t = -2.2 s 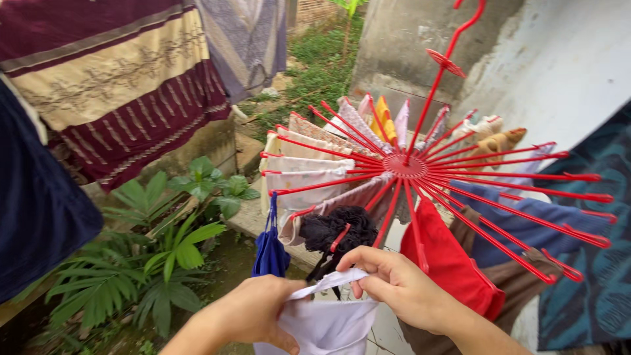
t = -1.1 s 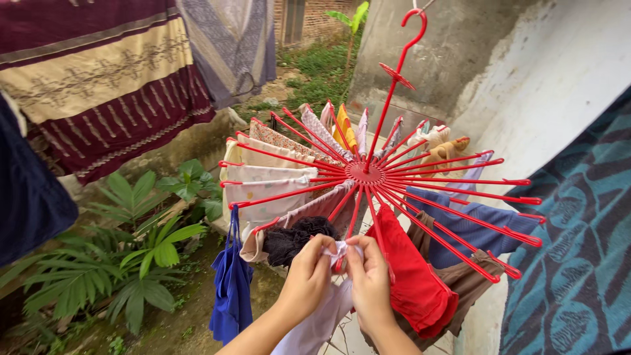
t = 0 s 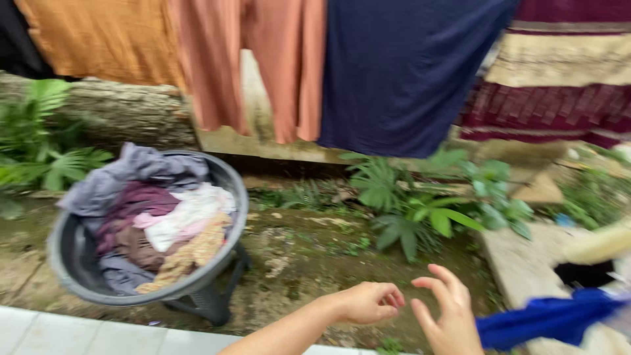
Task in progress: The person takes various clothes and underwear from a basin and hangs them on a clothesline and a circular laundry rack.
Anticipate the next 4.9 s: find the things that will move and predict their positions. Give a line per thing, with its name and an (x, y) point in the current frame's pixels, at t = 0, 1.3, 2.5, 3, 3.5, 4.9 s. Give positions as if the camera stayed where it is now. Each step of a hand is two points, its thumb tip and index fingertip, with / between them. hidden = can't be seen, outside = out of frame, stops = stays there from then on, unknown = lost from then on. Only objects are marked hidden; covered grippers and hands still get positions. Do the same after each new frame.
yellow floral underwear: (189, 256) (210, 226) (203, 209) (274, 216) outside outside
white dotted underwear with pink trim: (177, 221) (177, 221) (188, 217) (235, 220) (358, 354) outside
dark purple underwear: (133, 207) (133, 207) (122, 192) hidden hidden hidden
left hand: (392, 312)/(397, 303) (199, 246)/(205, 237) (187, 220)/(189, 222) (261, 179)/(266, 186) outside outside
right hand: (414, 303)/(417, 283) (230, 227)/(232, 222) (226, 214)/(232, 219) (309, 218)/(322, 220) outside outside

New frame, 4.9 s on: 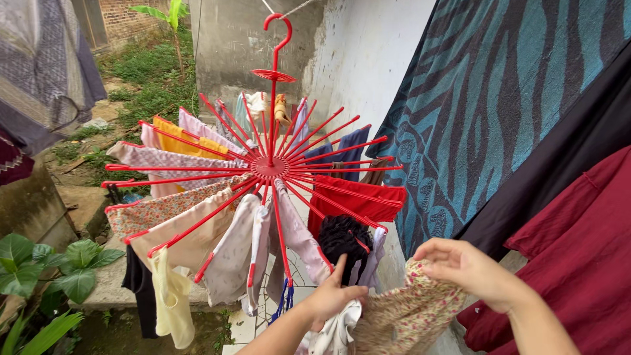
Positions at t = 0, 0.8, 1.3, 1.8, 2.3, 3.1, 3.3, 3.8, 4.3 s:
red circular laundry rack: (269, 168) (278, 163) (275, 163) (291, 161) (293, 165) (283, 169) (286, 167) (286, 167) (291, 162)
yellow floral underwear: (409, 311) (362, 248) (322, 261) (317, 248) (304, 239) (287, 236) (312, 222) stops
white dotted underwear with pink trim: (333, 333) (289, 320) (313, 325) (304, 324) (283, 330) (272, 329) (302, 317) (419, 281) (449, 266)
dark purple underwear: hidden hidden hidden hidden hidden hidden hidden (362, 328) (311, 313)
left hand: (365, 291)/(344, 258) (297, 298)/(283, 278) (318, 286)/(316, 270) (307, 279)/(298, 265) (283, 272)/(277, 259) (253, 260)/(260, 253) (282, 251)/(289, 256) (366, 252)/(370, 248) (325, 264)/(326, 263)
right hand: (423, 270)/(415, 260) (355, 222)/(348, 223) (318, 238)/(311, 222) (321, 203)/(305, 201) (318, 226)/(297, 222) (307, 306)/(297, 298) (325, 337)/(315, 315) (450, 238)/(450, 252) (487, 220)/(452, 218)

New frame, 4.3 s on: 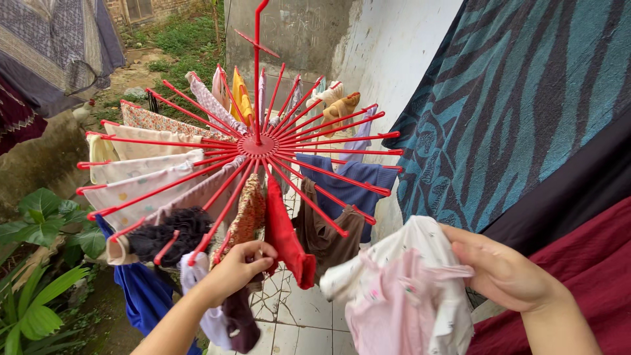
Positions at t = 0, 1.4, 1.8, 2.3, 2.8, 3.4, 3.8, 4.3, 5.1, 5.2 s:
white dotted underwear with pink trim: (404, 291) (331, 271) (325, 249) (358, 260) (378, 237) (379, 260) (359, 266) (391, 274) (350, 261) (351, 261)
dark purple underwear: (242, 318) (285, 289) (293, 279) (326, 289) (369, 303) (362, 300) (357, 298) (350, 295) (302, 283) (302, 282)
left hand: (276, 264)/(279, 262) (339, 231)/(332, 228) (326, 224)/(323, 226) (340, 283)/(340, 268) (378, 275)/(347, 237) (321, 268)/(285, 235) (338, 250)/(324, 232) (355, 259)/(356, 245) (333, 221)/(330, 221) (336, 226)/(334, 226)
right hand: (459, 243)/(423, 232) (338, 216)/(339, 223) (334, 261)/(332, 260) (372, 235)/(366, 219) (396, 226)/(407, 197) (395, 230)/(414, 202) (375, 250)/(395, 218) (415, 272)/(448, 231) (368, 257)/(396, 218) (366, 257)/(389, 218)

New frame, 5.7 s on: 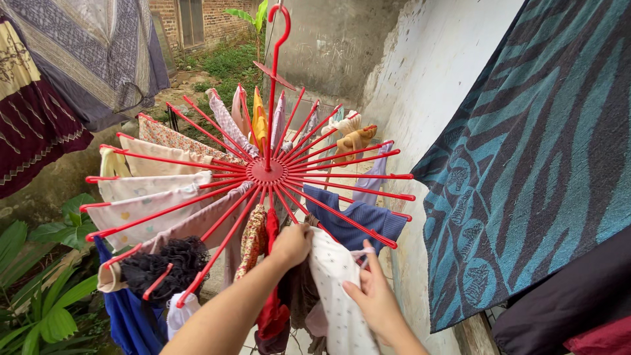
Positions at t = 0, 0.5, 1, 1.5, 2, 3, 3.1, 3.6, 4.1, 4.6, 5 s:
white dotted underwear with pink trim: (337, 296) (297, 288) (271, 281) (256, 257) stops
dark purple underwear: (294, 296) (260, 287) (250, 276) (242, 260) (399, 270) (453, 332) (415, 336) (361, 322) (342, 288) (329, 322) (299, 329)
left hand: (311, 233)/(309, 230) (282, 218)/(280, 218) (273, 216)/(268, 208) (259, 168)/(268, 166) (359, 121)/(363, 115) (360, 274)/(358, 269) (350, 281)/(352, 270) (340, 295)/(342, 295) (329, 264)/(324, 262) (318, 302)/(313, 303) (298, 308)/(298, 275)
right hand: (346, 293)/(368, 251) (322, 345)/(325, 333) (271, 262)/(275, 263) (273, 233)/(265, 223) (406, 299)/(415, 259) (462, 335)/(452, 326) (422, 346)/(420, 338) (355, 317)/(364, 308) (345, 262)/(341, 260) (342, 326)/(340, 318) (318, 303)/(304, 260)

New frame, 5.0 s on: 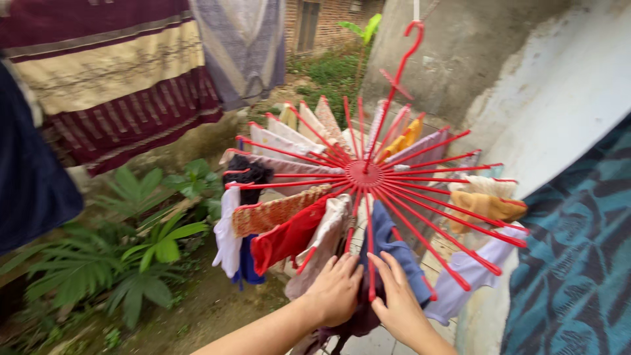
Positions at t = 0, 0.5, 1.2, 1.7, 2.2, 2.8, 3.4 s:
dark purple underwear: (357, 314) (329, 302) hidden hidden hidden hidden hidden
left hand: (355, 298)/(360, 270) outside/(208, 336) outside outside outside outside unknown
right hand: (376, 299)/(371, 256) (224, 350)/(205, 323) outside outside outside outside outside

